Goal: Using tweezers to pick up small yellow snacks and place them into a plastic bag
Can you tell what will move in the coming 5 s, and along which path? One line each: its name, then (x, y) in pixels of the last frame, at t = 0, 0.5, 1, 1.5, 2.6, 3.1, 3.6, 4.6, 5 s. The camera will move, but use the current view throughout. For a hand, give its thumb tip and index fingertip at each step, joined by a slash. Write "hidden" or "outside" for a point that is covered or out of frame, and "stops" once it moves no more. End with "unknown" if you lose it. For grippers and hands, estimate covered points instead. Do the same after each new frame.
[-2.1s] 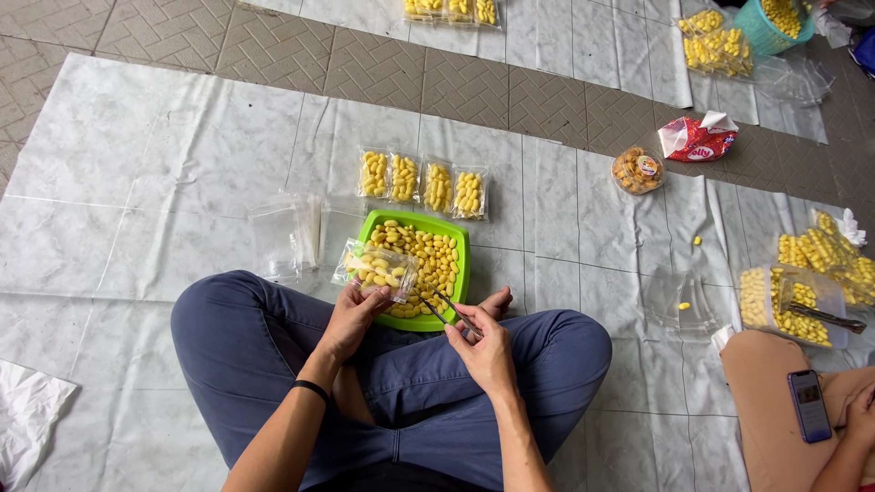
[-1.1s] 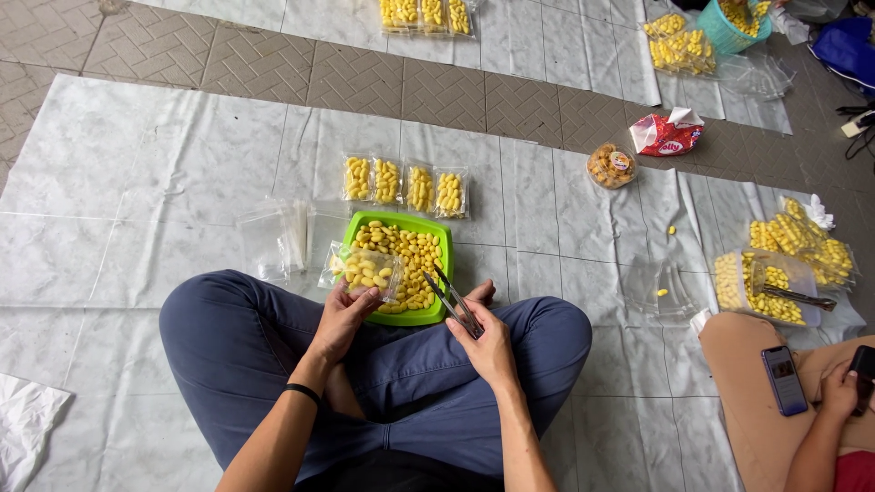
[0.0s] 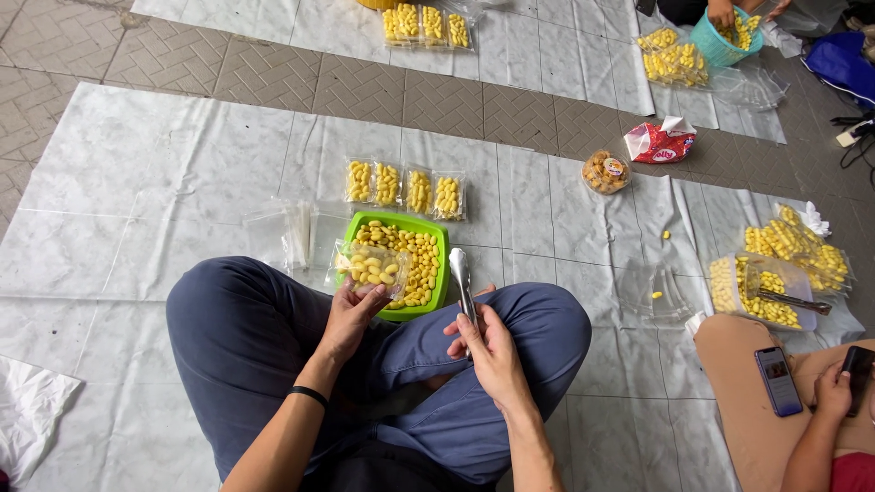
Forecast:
metal tweezers: (465, 291) (456, 258) (440, 248) (429, 249) (425, 241) (434, 283) (428, 282) stops
left hand: (381, 288)/(371, 277) (388, 287)/(373, 272) (380, 280)/(373, 274) (380, 285)/(385, 290) (380, 283)/(368, 269) (375, 280)/(374, 279) (380, 282)/(370, 270) (383, 286)/(378, 279) (380, 283)/(381, 284)
right hand: (461, 317)/(455, 318) (453, 280)/(451, 271) (439, 268)/(437, 263) (431, 270)/(435, 252) (434, 256)/(436, 247) (447, 298)/(446, 282) (437, 299)/(438, 281) (433, 294)/(434, 277) (429, 294)/(429, 278)

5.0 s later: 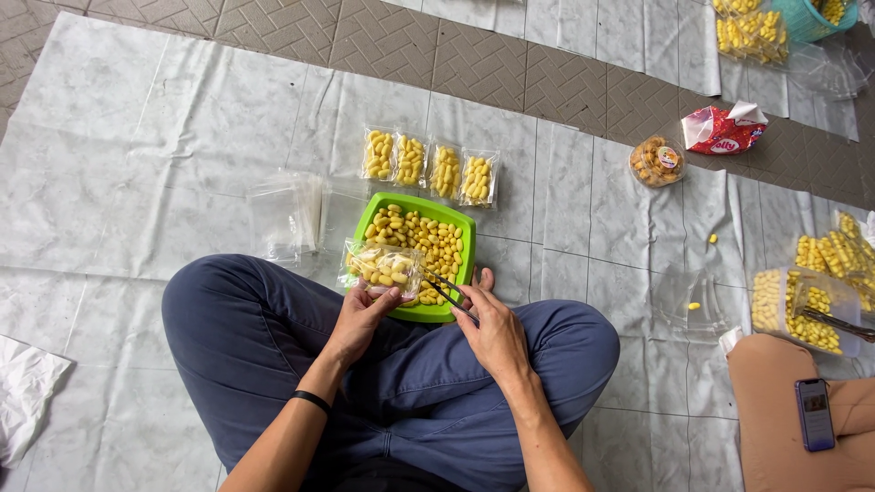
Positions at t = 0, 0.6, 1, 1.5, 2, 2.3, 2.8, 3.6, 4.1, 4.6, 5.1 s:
metal tweezers: (451, 294) (448, 293) (445, 293) (446, 294) (444, 292) (448, 295) (433, 260) (451, 246) (452, 239) (437, 247) (453, 237)
clear plastic bag partly filled with yellow snacks: (381, 268) (380, 269) (375, 267) (378, 271) (379, 267) (373, 263) (388, 267) (421, 295) (423, 288) (409, 294) (399, 294)
left hand: (398, 287)/(399, 287) (400, 289)/(395, 279) (393, 287)/(389, 278) (397, 287)/(395, 281) (401, 288)/(403, 287) (395, 280)/(398, 284) (410, 284)/(405, 269) (437, 264)/(432, 262) (425, 252)/(420, 256) (415, 259)/(415, 266) (422, 280)/(405, 295)
right hand: (454, 310)/(455, 289) (454, 311)/(455, 293) (448, 313)/(450, 296) (449, 312)/(453, 293) (448, 308)/(450, 285) (453, 314)/(457, 291) (427, 282)/(435, 278) (445, 276)/(449, 273) (441, 262)/(444, 260) (431, 275)/(434, 267) (444, 261)/(454, 241)

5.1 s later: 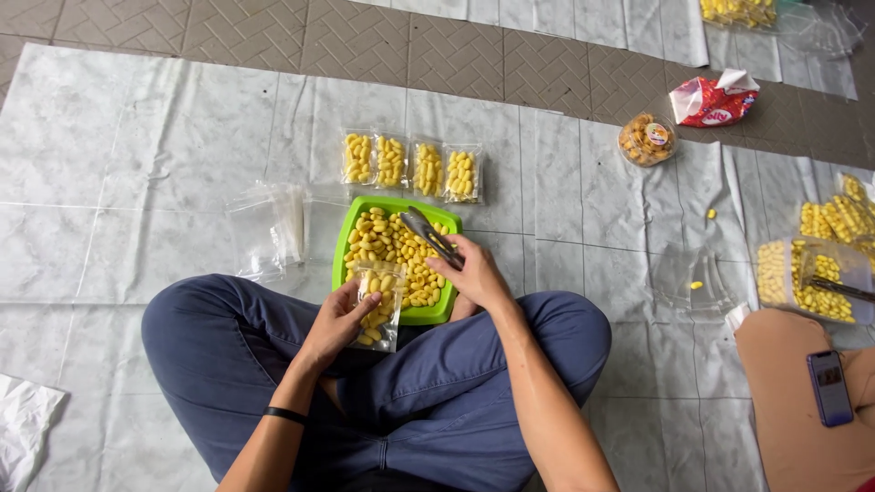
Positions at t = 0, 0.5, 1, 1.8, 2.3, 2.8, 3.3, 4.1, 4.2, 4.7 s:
metal tweezers: (433, 238) (414, 238) (429, 243) (450, 284) (439, 299) (443, 246) (445, 248) (438, 272) (441, 273) (430, 284)
clear plastic bag partly filled with yellow snacks: (376, 303) (388, 304) (389, 290) (363, 265) (362, 273) (347, 261) stops
left hand: (398, 287)/(383, 303) (396, 310)/(392, 288) (389, 302)/(384, 278) (340, 266)/(344, 259) (339, 262)/(353, 258) (353, 275)/(335, 257) (362, 273)/(336, 250) (367, 272)/(331, 252) (367, 273)/(332, 252) (374, 273)/(337, 248)
right hand: (425, 264)/(435, 242) (418, 252)/(415, 230) (435, 260)/(432, 239) (452, 301)/(455, 276) (448, 316)/(445, 293) (449, 263)/(448, 243) (452, 264)/(451, 244) (449, 289)/(446, 265) (451, 290)/(447, 267) (439, 301)/(434, 278)

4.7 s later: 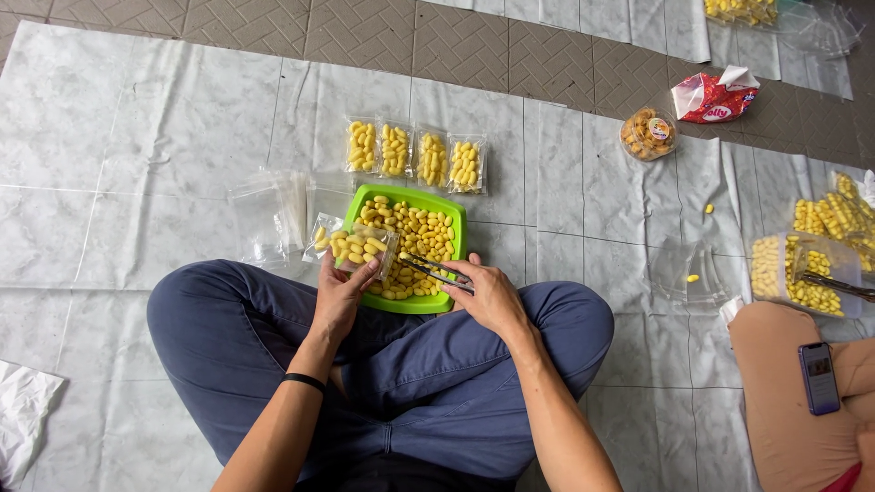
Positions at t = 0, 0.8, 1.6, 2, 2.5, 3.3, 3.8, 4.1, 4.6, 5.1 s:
metal tweezers: (437, 272) (422, 274) (420, 276) (423, 278) (423, 277) stops
left hand: (382, 260)/(343, 235) (366, 252)/(341, 241) (367, 247)/(351, 241) (377, 248)/(360, 241) (383, 251)/(368, 252) (386, 245)/(369, 247) (400, 249)/(374, 238) (408, 249)/(378, 236) (392, 252)/(361, 234) (380, 245)/(357, 232)
right hand: (447, 289)/(441, 266) (428, 289)/(424, 265) (428, 291)/(422, 267) (428, 290)/(424, 267) (429, 289)/(424, 262) (435, 282)/(434, 261) (435, 284)/(434, 261) stops

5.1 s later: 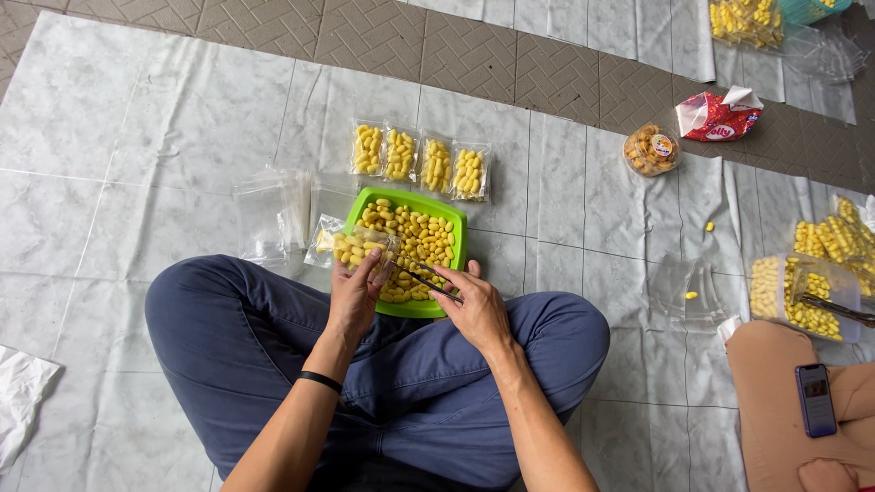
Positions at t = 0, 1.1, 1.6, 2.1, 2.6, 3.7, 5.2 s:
metal tweezers: (428, 279) (421, 279) (427, 275) (429, 275) (429, 275) (434, 276) (445, 244)
clear plastic bag partly filled with yellow snacks: (354, 247) (351, 244) (351, 247) (354, 251) (362, 247) (366, 247) (392, 263)
left hand: (381, 248)/(359, 234) (381, 240)/(367, 238) (381, 242)/(370, 241) (386, 245)/(376, 241) (400, 250)/(392, 244) (404, 248)/(394, 241) (431, 273)/(415, 251)
right hand: (430, 294)/(430, 268) (428, 300)/(426, 272) (431, 291)/(432, 269) (434, 291)/(435, 267) (435, 291)/(435, 268) (435, 288)/(436, 267) (432, 268)/(444, 251)

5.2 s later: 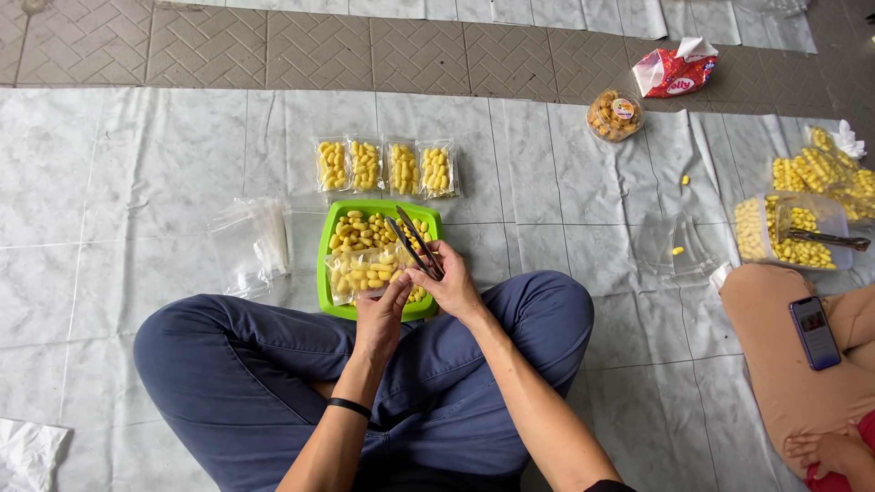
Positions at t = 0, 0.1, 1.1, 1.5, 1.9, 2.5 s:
metal tweezers: (416, 245) (419, 244) (384, 235) (414, 226) (408, 235) (418, 225)
clear plastic bag partly filled with yellow snacks: (368, 272) (369, 272) (397, 287) (398, 288) (403, 299) (398, 285)
left hand: (407, 275)/(389, 256) (409, 275)/(392, 258) (390, 271)/(385, 250) (388, 257)/(390, 261) (400, 269)/(399, 271) (388, 258)/(388, 267)
right hand: (407, 270)/(417, 251) (409, 269)/(418, 251) (405, 265)/(399, 235) (405, 260)/(414, 231) (403, 265)/(412, 240) (406, 254)/(419, 232)

